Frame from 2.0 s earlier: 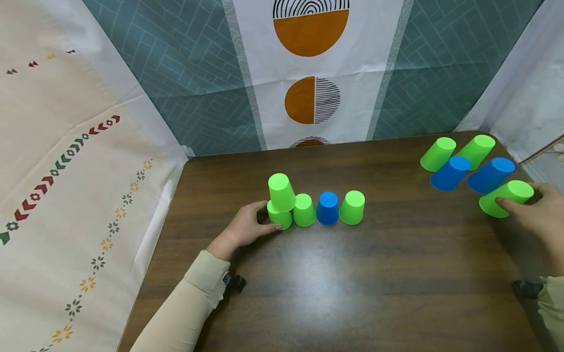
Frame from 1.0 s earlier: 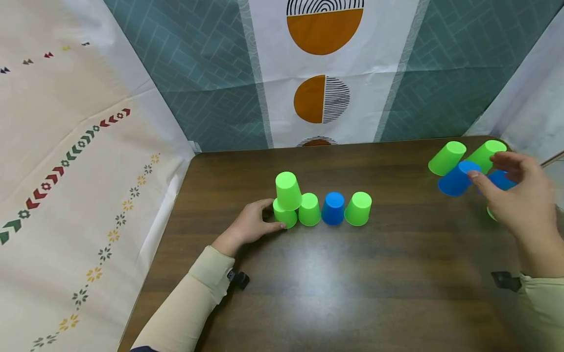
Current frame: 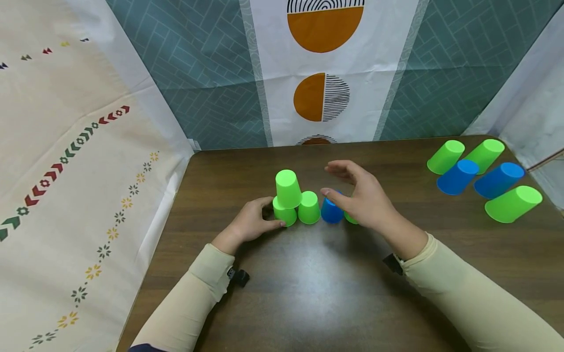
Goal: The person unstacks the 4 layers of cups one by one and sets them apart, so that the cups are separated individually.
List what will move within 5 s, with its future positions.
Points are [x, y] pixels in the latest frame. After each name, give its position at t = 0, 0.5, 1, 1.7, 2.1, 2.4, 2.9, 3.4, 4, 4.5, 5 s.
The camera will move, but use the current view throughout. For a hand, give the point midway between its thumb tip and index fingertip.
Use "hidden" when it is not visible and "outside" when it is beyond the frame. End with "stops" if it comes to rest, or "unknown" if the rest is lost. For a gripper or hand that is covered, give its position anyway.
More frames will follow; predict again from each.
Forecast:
green plastic cup: [287, 189] [287, 189] [287, 187] [291, 185] [307, 178] [334, 170] [386, 166] [433, 177] [464, 192] [473, 200] [474, 202]
right hand: [323, 178] [298, 185] [284, 186] [286, 185] [304, 176] [334, 168] [387, 164] [435, 175] [465, 194] [479, 200] [482, 201]

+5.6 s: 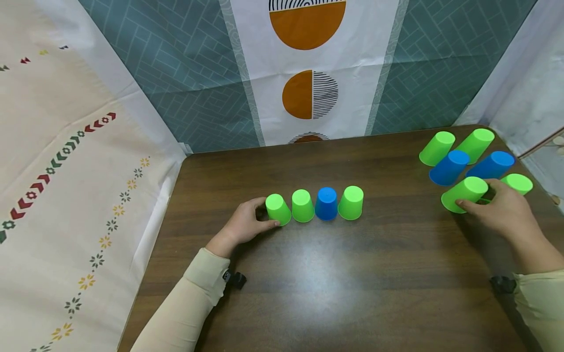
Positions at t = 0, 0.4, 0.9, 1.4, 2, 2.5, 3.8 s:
green plastic cup: [351, 202] [351, 202] [351, 202] [351, 202] [351, 202] [348, 201] [385, 196]
right hand: [471, 192] [474, 182] [470, 165] [421, 165] [359, 192] [349, 197] [386, 190]

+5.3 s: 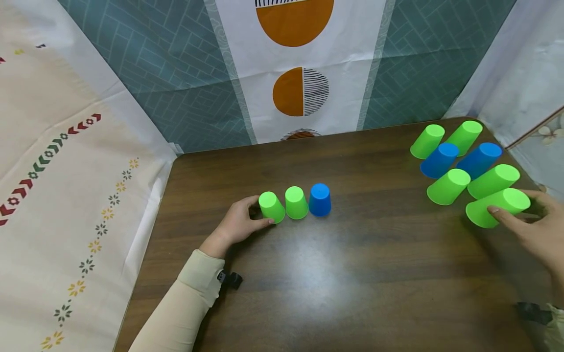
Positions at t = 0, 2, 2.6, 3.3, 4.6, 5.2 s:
green plastic cup: [496, 207] [522, 219] stops
blue plastic cup: [320, 199] [320, 199] [320, 199] [320, 199] [321, 200] [352, 193]
right hand: [499, 200] [520, 178] [417, 175] [335, 186] [317, 195] [350, 188]

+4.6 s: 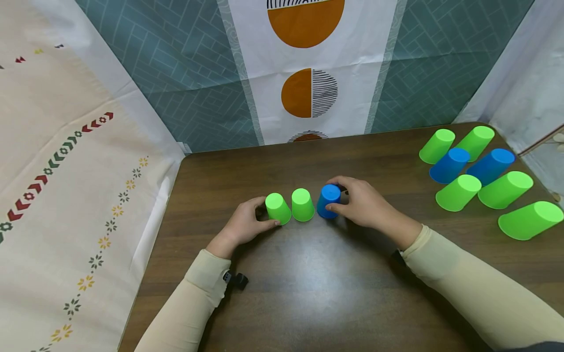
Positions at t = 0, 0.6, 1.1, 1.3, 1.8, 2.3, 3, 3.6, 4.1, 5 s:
blue plastic cup: [329, 201] [360, 194] [401, 200] [419, 204] [458, 211] [480, 218] [485, 220] stops
right hand: [325, 196] [358, 189] [403, 194] [421, 198] [461, 205] [485, 213] [491, 216] [490, 215] [481, 192] [332, 195]

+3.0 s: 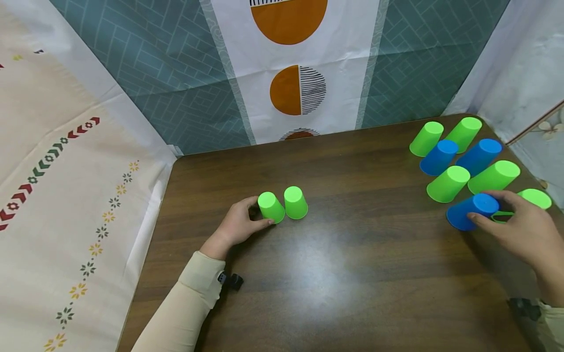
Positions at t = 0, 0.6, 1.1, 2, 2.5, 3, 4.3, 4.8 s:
green plastic cup: [295, 202] [295, 202] [295, 202] [295, 202] [295, 202] [294, 202] [363, 158] [389, 150]
right hand: [479, 206] [479, 206] [469, 183] [323, 192] [295, 199] [288, 200] [363, 151] [391, 141]

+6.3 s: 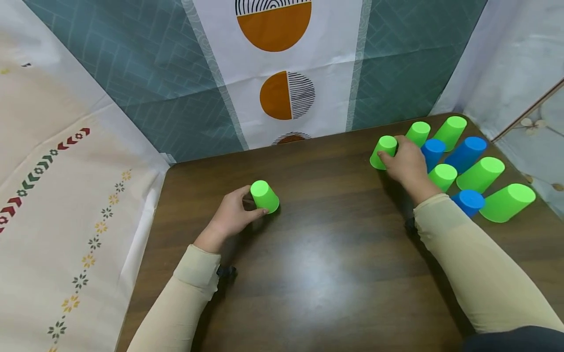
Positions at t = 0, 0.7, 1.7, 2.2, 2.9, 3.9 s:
green plastic cup: [264, 197] [305, 168] [350, 157] [357, 156] stops
left hand: [262, 204] [301, 173] [346, 160] [353, 159] stops

